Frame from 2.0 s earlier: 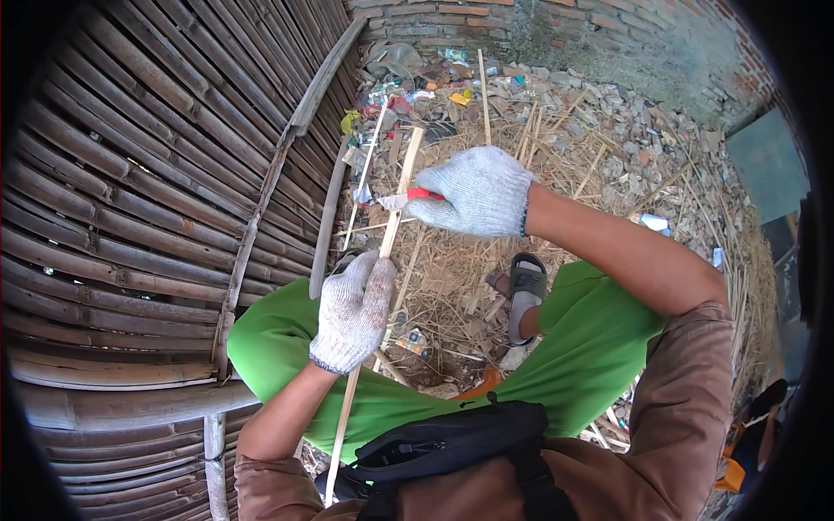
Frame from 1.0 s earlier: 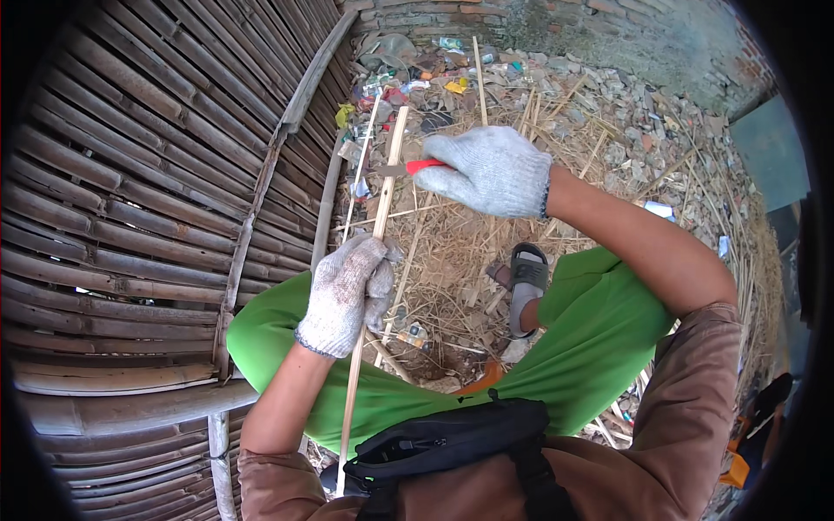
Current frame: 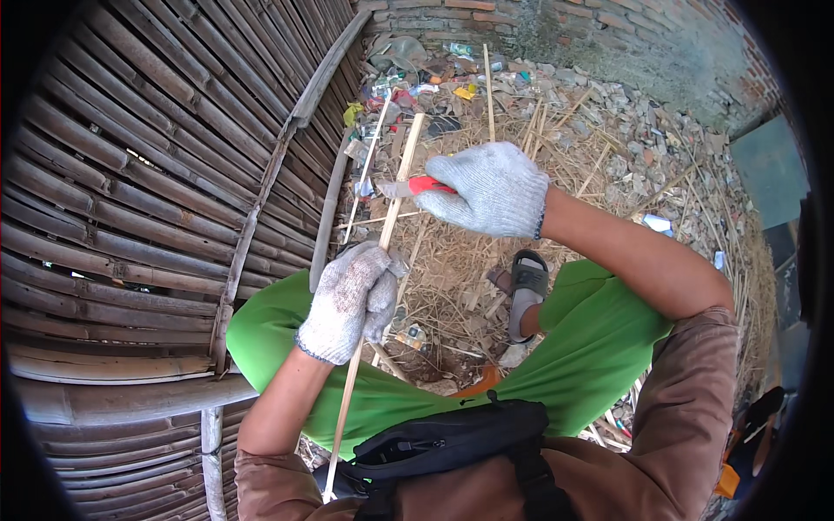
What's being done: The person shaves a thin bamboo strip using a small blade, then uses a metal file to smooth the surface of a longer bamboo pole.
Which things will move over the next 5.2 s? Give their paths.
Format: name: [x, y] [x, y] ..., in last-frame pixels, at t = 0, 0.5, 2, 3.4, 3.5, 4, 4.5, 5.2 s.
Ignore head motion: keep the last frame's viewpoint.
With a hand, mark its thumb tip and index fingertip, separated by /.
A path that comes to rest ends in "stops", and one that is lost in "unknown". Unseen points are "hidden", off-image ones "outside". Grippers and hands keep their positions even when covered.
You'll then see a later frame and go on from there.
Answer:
red utility knife: [425, 185] [473, 111] [501, 86] [420, 197] [435, 154] [440, 155] [422, 159] [418, 189]
left hand: [380, 252]/[397, 268] [369, 244]/[392, 274] [371, 250]/[392, 285] [373, 256]/[394, 291] [373, 258]/[392, 293] [371, 251]/[393, 273] [374, 259]/[397, 284] [371, 256]/[395, 284]
right hand: [424, 199]/[450, 184] [474, 120]/[493, 121] [495, 98]/[508, 101] [417, 216]/[446, 202] [427, 182]/[457, 176] [437, 168]/[465, 165] [420, 186]/[450, 179] [419, 205]/[440, 188]

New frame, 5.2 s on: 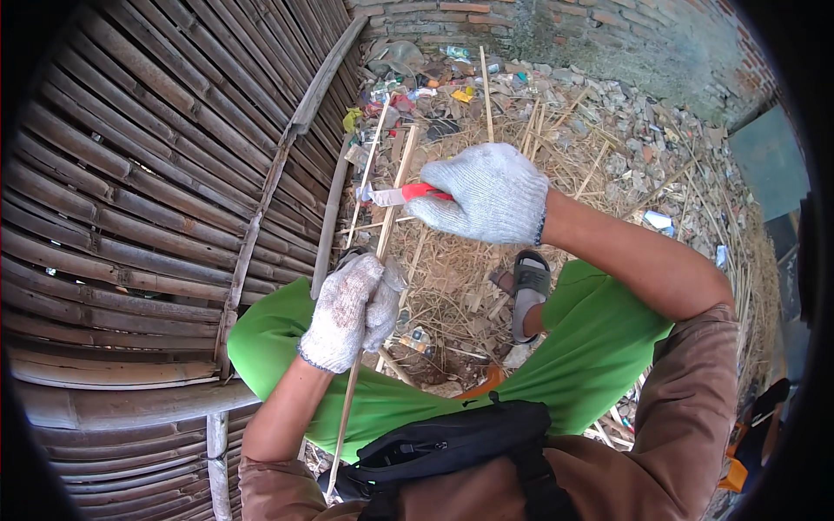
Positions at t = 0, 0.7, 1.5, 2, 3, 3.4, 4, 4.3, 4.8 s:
thin pale bamboo strip: [369, 306] [364, 308] [368, 307] [366, 309] [364, 310] [356, 311] [359, 314] [348, 312] [360, 310]
red utility knife: [417, 191] [424, 170] [415, 183] [470, 120] [413, 217] [505, 68] [407, 199] [533, 61] [408, 204]
left hand: [372, 258]/[397, 286] [365, 261]/[387, 292] [381, 254]/[380, 247] [386, 271]/[379, 249] [385, 266]/[381, 251] [374, 263]/[382, 270] [379, 261]/[389, 269] [365, 260]/[376, 268] [380, 261]/[389, 268]
right hand: [418, 207]/[439, 190] [421, 194]/[451, 182] [415, 201]/[442, 188] [460, 128]/[492, 135] [413, 227]/[446, 215] [484, 76]/[515, 86] [405, 216]/[440, 204] [510, 70]/[539, 88] [410, 220]/[438, 208]

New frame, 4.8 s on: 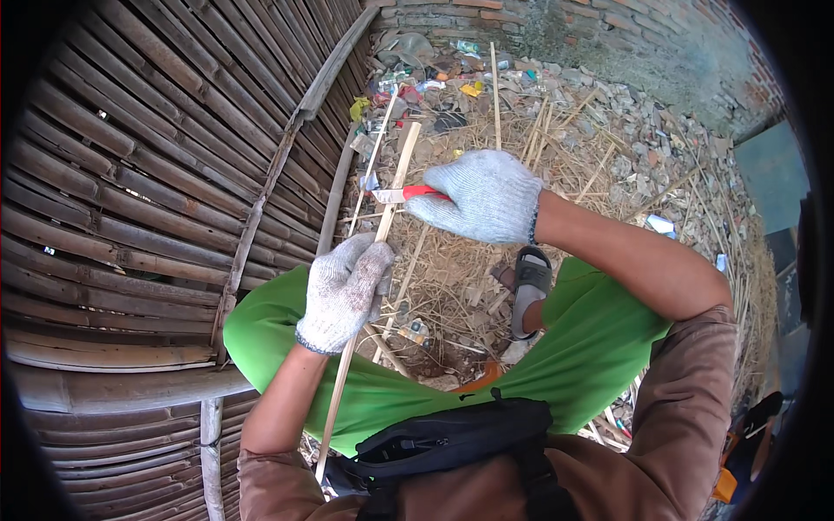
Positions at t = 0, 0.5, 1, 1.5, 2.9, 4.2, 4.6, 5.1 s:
thin pale bamboo strip: [364, 297] [360, 295] [363, 295] [363, 297] [372, 296] [416, 271] [418, 245] [471, 190]
red utility knife: [417, 193] [419, 165] [431, 165] [472, 97] [457, 106] [590, 106] [474, 164] [557, 88]
left hand: [386, 248]/[395, 256] [378, 241]/[387, 253] [377, 244]/[391, 261] [370, 255]/[389, 281] [402, 245]/[407, 264] [422, 278]/[424, 291] [429, 241]/[437, 253] [432, 269]/[442, 274]
right hand: [418, 209]/[446, 199] [421, 163]/[458, 160] [426, 180]/[455, 173] [462, 104]/[498, 120] [437, 123]/[455, 107] [575, 108]/[587, 112] [444, 161]/[459, 185] [532, 77]/[530, 97]

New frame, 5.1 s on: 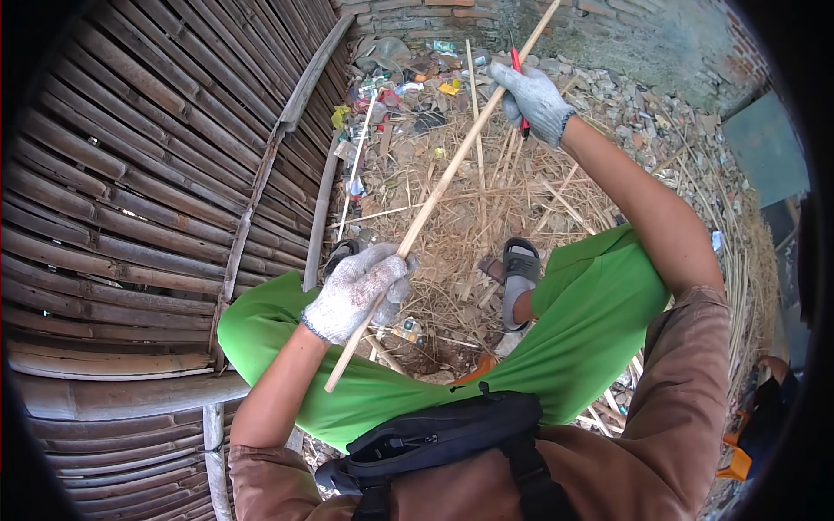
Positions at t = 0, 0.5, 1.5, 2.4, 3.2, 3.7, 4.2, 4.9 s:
thin pale bamboo strip: [443, 185] [391, 210] stops
red utility knife: [519, 76] [643, 92] [636, 318] [382, 106] [429, 140] [401, 180] [433, 216] [449, 195]
long brownish bamboo strip: hidden hidden hidden [378, 148] [375, 202] [360, 198] [347, 211] [319, 235]
left hand: [402, 263]/[414, 267] [346, 224]/[326, 189] [379, 247]/[375, 216] [340, 170]/[379, 160] [379, 214]/[399, 212] [326, 208]/[325, 169] [155, 254]/[169, 229] [164, 232]/[181, 204]
right hand: [491, 68]/[494, 88] [619, 80]/[617, 94] [631, 321]/[639, 325] [397, 140]/[383, 115] [411, 152]/[406, 119] [398, 196]/[408, 187] [426, 222]/[440, 216] [451, 207]/[453, 195]

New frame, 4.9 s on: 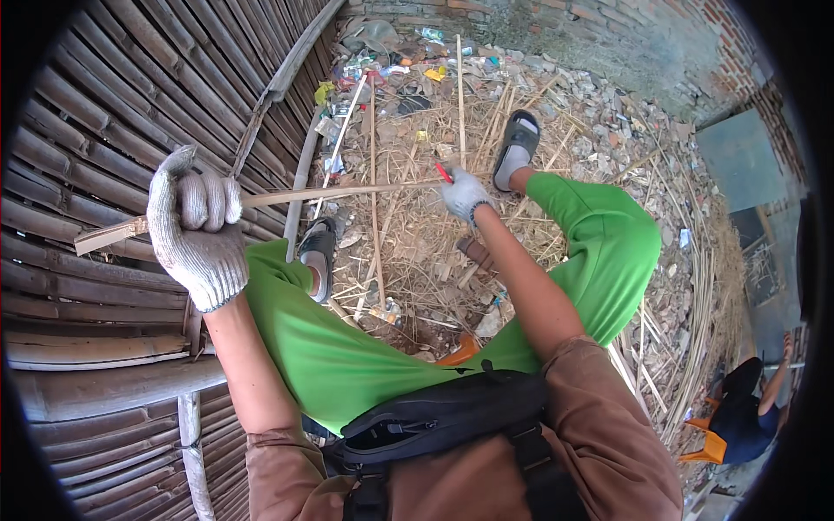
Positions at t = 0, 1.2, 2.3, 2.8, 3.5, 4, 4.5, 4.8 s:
red utility knife: [444, 175] hidden hidden [496, 288] stops
long brownish bamboo strip: [341, 191] [389, 167] [370, 174] [386, 179] [369, 197] [379, 194] [373, 172] [358, 165]
long dark metal blade (file): hidden [573, 273] [338, 232] [320, 233] [398, 208] [416, 207] [352, 189] [380, 192]
left hand: [160, 176]/[187, 144] [194, 145]/[226, 111] [205, 192]/[247, 164] [204, 196]/[240, 163] [199, 207]/[219, 179] [210, 198]/[239, 167] [154, 153]/[190, 118] [162, 142]/[194, 99]
right hand: [443, 186]/[444, 176] [565, 313]/[579, 308] [424, 275]/[430, 266] [404, 279]/[407, 272] [428, 247]/[435, 256] [440, 246]/[445, 254] [393, 246]/[402, 249] [401, 243]/[409, 251]

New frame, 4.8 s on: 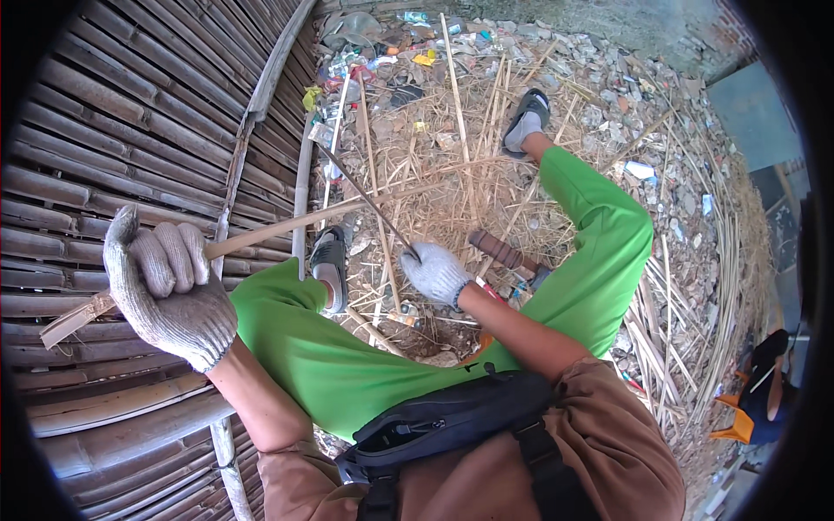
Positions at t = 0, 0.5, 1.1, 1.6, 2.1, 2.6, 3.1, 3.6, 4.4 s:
long brownish bamboo strip: [313, 218] [347, 200] [351, 205] [352, 203] [354, 200] [341, 210] [348, 203] [349, 211] [361, 208]
long dark metal blade (file): [373, 204] [399, 203] [404, 198] [397, 205] [413, 206] [410, 209] [351, 204] [355, 215] [433, 205]
left hand: [117, 250]/[130, 201] [123, 245]/[151, 214] [120, 235]/[143, 213] [115, 234]/[144, 215] [115, 237]/[140, 220] [107, 256]/[132, 237] [93, 304]/[142, 257] [98, 314]/[151, 277] [97, 306]/[146, 268]
right hand: [401, 256]/[411, 261] [424, 242]/[432, 252] [430, 242]/[433, 247] [426, 247]/[429, 254] [438, 253]/[440, 255] [433, 258]/[442, 261] [395, 257]/[400, 265] [403, 264]/[407, 267] [447, 243]/[452, 254]

